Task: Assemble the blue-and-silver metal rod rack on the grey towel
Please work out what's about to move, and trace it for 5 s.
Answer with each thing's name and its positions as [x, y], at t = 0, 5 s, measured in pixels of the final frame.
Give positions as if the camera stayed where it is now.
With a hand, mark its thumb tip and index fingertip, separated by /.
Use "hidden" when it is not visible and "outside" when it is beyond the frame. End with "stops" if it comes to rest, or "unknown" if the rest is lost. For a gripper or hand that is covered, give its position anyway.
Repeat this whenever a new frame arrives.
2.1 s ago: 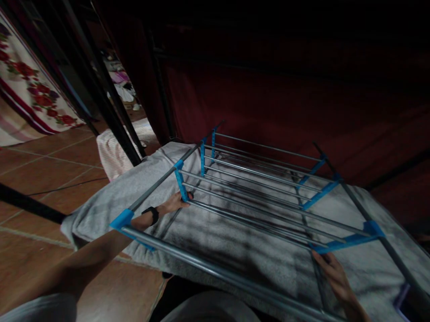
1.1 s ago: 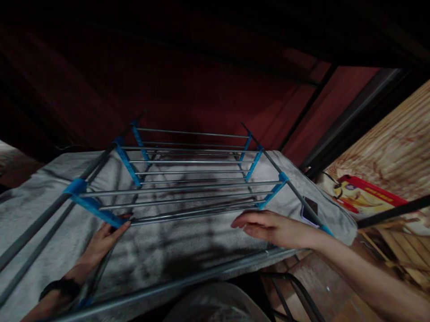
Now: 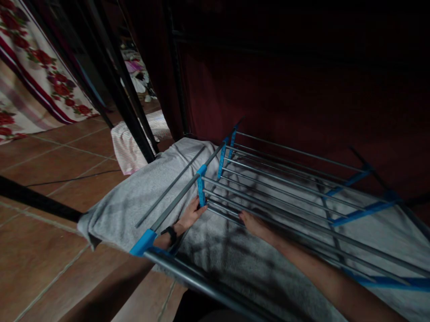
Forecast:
blue-and-silver metal rod rack: [275, 210] [270, 202]
right hand: [240, 214]/[239, 221] outside/[409, 315]

